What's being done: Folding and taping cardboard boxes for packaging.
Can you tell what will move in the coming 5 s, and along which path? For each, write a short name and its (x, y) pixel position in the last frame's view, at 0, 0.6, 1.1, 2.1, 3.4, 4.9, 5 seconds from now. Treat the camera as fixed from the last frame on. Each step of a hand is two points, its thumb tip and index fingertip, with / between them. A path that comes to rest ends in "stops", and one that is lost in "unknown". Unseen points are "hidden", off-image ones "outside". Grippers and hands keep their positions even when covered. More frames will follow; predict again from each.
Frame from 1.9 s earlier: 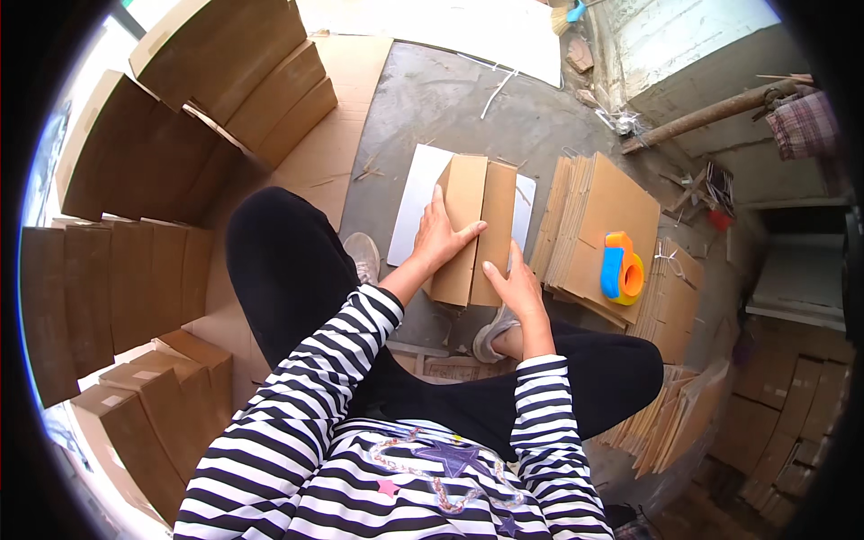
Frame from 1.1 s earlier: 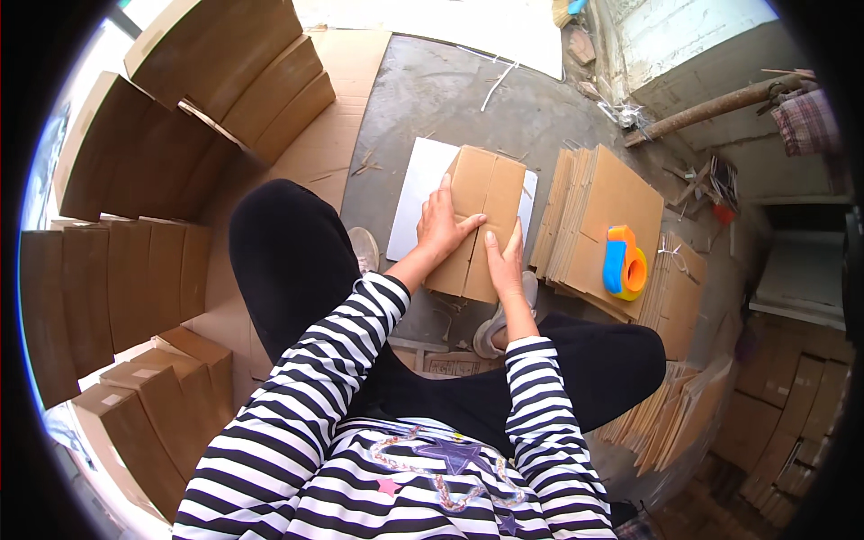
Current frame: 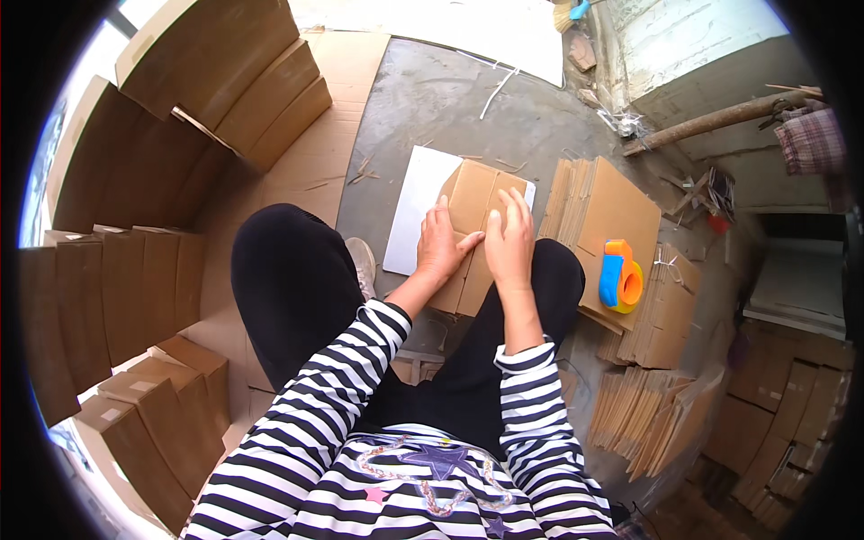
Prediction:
brown cardboard box: (479, 235) (474, 237) (478, 235) (463, 244) (463, 242) (455, 238) (451, 241)
blue and orange tape dispenser: (620, 277) (620, 277) (622, 275) (492, 181) (487, 183) (514, 196) (519, 197)
left hand: (479, 237)/(441, 199) (477, 237)/(440, 196) (478, 235)/(441, 196) (494, 235)/(455, 197) (462, 165)/(468, 173) (475, 200)/(456, 196) (480, 213)/(449, 196)
right hand: (493, 215)/(505, 193) (480, 187)/(495, 174) (603, 275)/(623, 283) (512, 177)/(513, 179) (510, 176)/(525, 187) (527, 189)/(538, 201) (529, 189)/(539, 200)

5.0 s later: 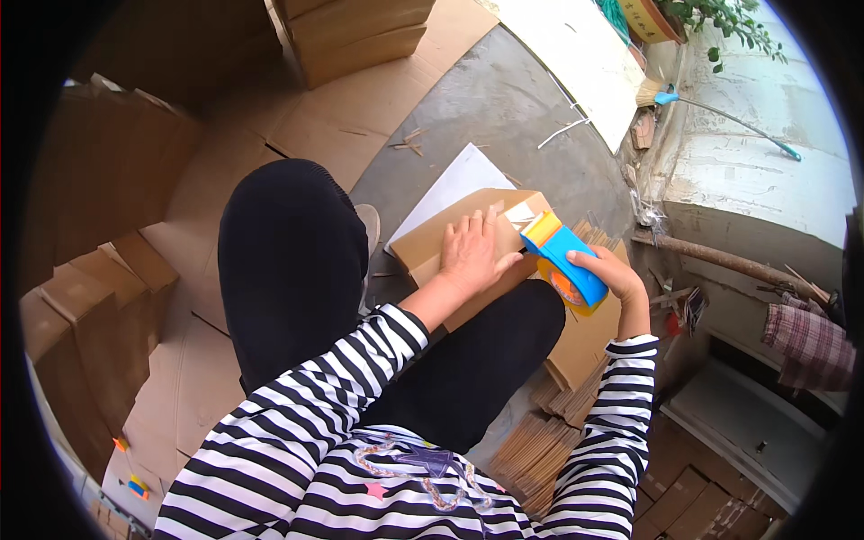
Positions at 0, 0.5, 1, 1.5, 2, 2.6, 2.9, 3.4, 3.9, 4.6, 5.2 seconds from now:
brown cardboard box: (471, 258) (479, 261) (482, 257) (486, 260) (489, 258) (493, 253) (494, 254) (493, 252) (482, 237) (486, 237) (490, 236)
blue and orange tape dispenser: (566, 262) (561, 271) (560, 271) (568, 302) (558, 298) (550, 300) (556, 321) (543, 310) (536, 282) (529, 260) (541, 274)
left hand: (513, 248)/(490, 215) (500, 270)/(506, 232) (498, 260)/(506, 226) (493, 256)/(503, 223) (517, 272)/(532, 238) (508, 279)/(526, 230) (505, 278)/(525, 229) (502, 275)/(528, 228) (485, 248)/(509, 200) unknown
right hand: (570, 253)/(566, 260) (566, 260)/(562, 269) (562, 259)/(554, 271) (576, 292)/(566, 301) (564, 291)/(553, 300) (554, 300)/(541, 301) (563, 320)/(550, 322) (543, 305)/(539, 313) (537, 280)/(528, 279) (519, 246)/(519, 248) (546, 270)/(537, 278)

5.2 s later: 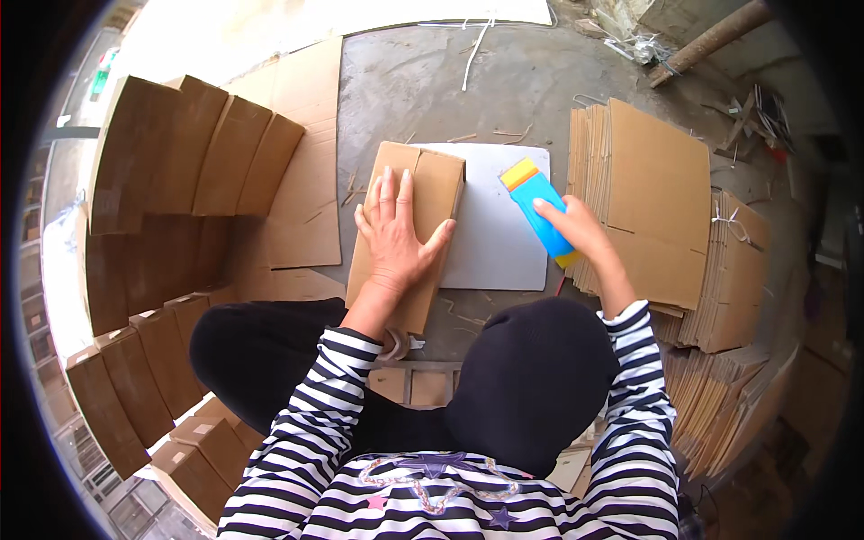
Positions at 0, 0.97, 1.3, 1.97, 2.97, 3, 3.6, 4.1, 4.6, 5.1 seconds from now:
brown cardboard box: (406, 232) (414, 234) (408, 228) (439, 215) (454, 214) (453, 213) (427, 237) stops
blue and orange tape dispenser: (540, 212) (669, 229) (669, 229) (669, 229) (609, 188) (584, 196) (455, 297) (438, 298) (482, 278) (486, 274)
left hand: (444, 224)/(403, 174) (379, 187)/(387, 181) (374, 190)/(385, 196) (390, 163)/(384, 159) (468, 262)/(408, 219) (469, 262)/(410, 218) (375, 220)/(418, 246) (354, 218)/(371, 228) (399, 220)/(409, 228) (428, 230)/(432, 233)
right hand: (540, 204)/(555, 214) (388, 156)/(390, 123) (461, 151)/(473, 134) (576, 177)/(592, 161) (665, 176)/(640, 179) (641, 183)/(619, 185) (487, 307)/(504, 249) (459, 295)/(491, 265) (486, 271)/(516, 263) (484, 267)/(519, 262)

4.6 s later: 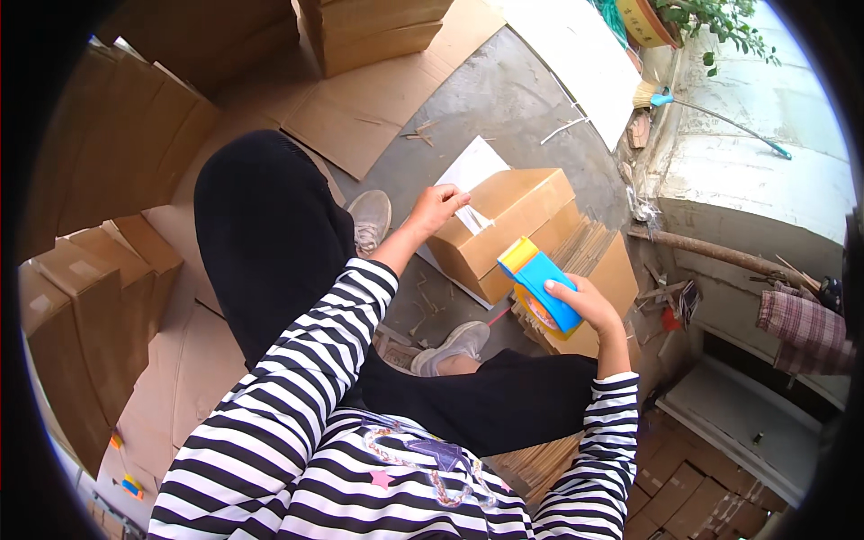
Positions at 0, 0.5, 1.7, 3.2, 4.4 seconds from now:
brown cardboard box: (502, 234) (502, 234) (508, 231) (525, 234) (526, 231)
blue and orange tape dispenser: (541, 288) (540, 286) (537, 281) (532, 307) (493, 285)
left hand: (469, 198)/(466, 207) (475, 219)/(467, 222) (501, 305)/(479, 237) (492, 296)/(517, 254) (484, 289)/(512, 249)
right hand: (549, 286)/(544, 288) (543, 281)/(541, 288) (541, 266)/(540, 274) (538, 304)/(529, 304) (491, 266)/(497, 273)

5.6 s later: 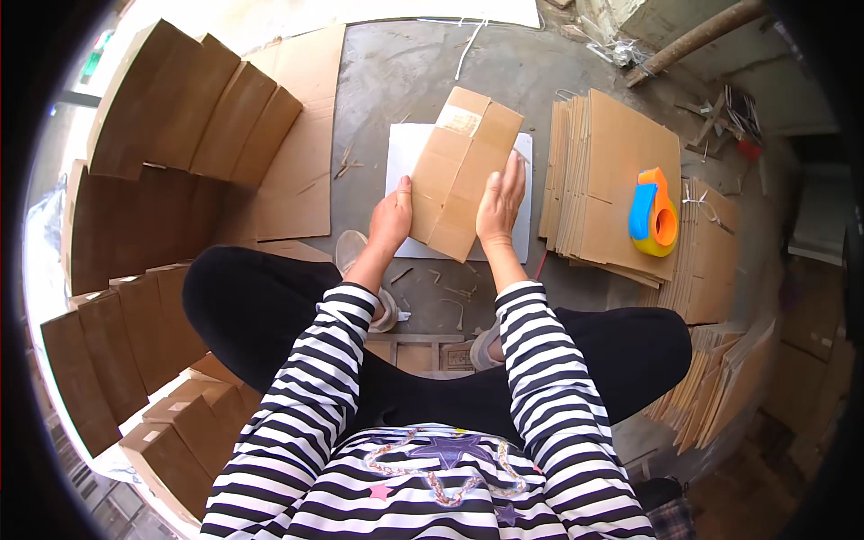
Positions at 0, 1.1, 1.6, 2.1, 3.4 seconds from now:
brown cardboard box: (462, 174) (435, 174) (461, 188) (468, 197) (389, 202)
blue and orange tape dispenser: (653, 212) (653, 212) (653, 212) (657, 215) (435, 252)
left hand: (407, 179)/(410, 195) (381, 160)/(355, 149) (399, 177)/(385, 166) (402, 182)/(388, 168) (422, 199)/(435, 205)
right hand: (480, 174)/(507, 153) (547, 155)/(542, 159) (540, 174)/(539, 178) (643, 210)/(654, 215) (500, 250)/(515, 226)

